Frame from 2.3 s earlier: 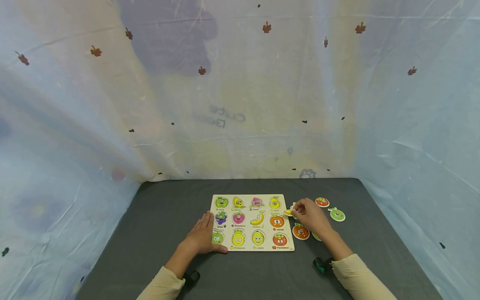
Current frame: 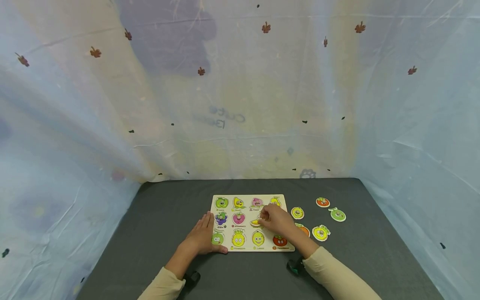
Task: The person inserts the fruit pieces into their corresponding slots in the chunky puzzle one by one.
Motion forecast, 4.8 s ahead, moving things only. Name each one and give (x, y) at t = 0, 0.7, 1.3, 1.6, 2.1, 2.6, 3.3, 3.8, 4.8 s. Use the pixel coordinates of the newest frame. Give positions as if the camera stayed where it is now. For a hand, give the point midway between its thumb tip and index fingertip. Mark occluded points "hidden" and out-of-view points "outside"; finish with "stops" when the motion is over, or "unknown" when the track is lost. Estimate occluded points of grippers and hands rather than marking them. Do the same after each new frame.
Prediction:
right hand: (257, 222) (257, 222) (257, 222) (257, 222) (264, 222) (273, 221) (290, 221) (298, 225) (299, 233)

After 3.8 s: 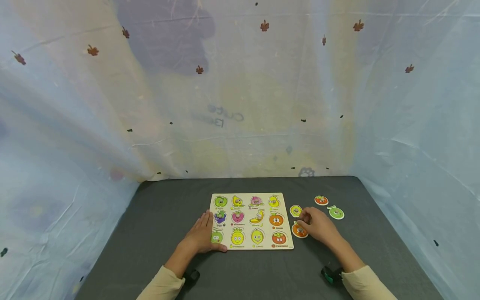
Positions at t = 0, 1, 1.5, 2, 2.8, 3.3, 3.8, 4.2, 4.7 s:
orange fruit puzzle piece: (299, 231) (299, 231) (299, 230) (296, 226) (284, 220) (278, 219) stops
right hand: (296, 223) (297, 231) (298, 233) (295, 227) (284, 222) (278, 220) (275, 220) stops

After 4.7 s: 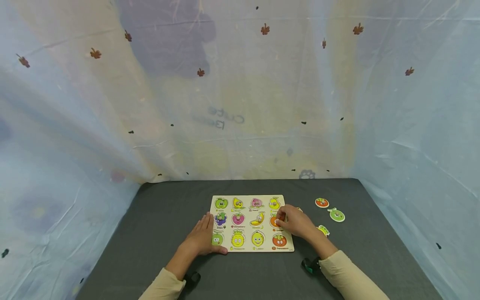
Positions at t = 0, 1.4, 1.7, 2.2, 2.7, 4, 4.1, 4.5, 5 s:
right hand: (274, 223) (287, 220) (294, 217) (303, 216) (317, 216) (335, 215) stops

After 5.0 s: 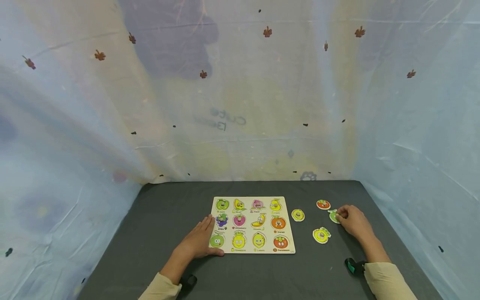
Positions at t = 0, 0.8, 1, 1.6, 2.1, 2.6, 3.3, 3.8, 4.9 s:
green watermelon puzzle piece: (335, 217) (322, 215) (319, 214) (306, 215) (294, 218) (280, 223) (265, 225) (250, 231) (228, 237)
right hand: (336, 217) (323, 215) (318, 215) (305, 216) (292, 219) (279, 224) (263, 226) (249, 231) (227, 238)

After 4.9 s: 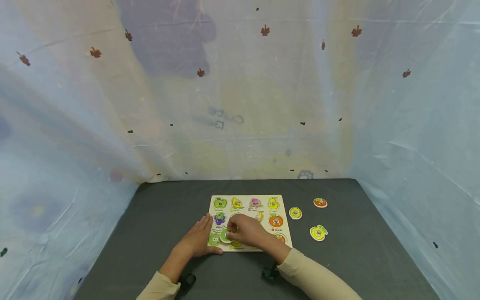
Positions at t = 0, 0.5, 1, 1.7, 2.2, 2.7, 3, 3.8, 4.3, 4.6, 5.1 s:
green watermelon puzzle piece: (226, 236) (219, 238) stops
right hand: (225, 236) (219, 237) (215, 238) (212, 240) (213, 239) (219, 238) (225, 236) (246, 229) (261, 227) (268, 226) (279, 225)

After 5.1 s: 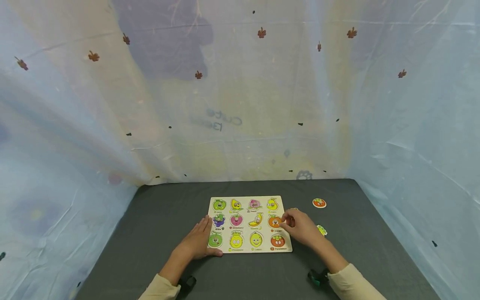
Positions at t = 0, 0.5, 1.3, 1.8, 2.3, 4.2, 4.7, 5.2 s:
yellow pineapple puzzle piece: (322, 230) (322, 230) (322, 230) (316, 234) (316, 234) (296, 229) (285, 228) (273, 228)
right hand: (279, 225) (292, 225) (309, 227) (314, 229) (315, 234) (296, 229) (284, 228) (271, 229)

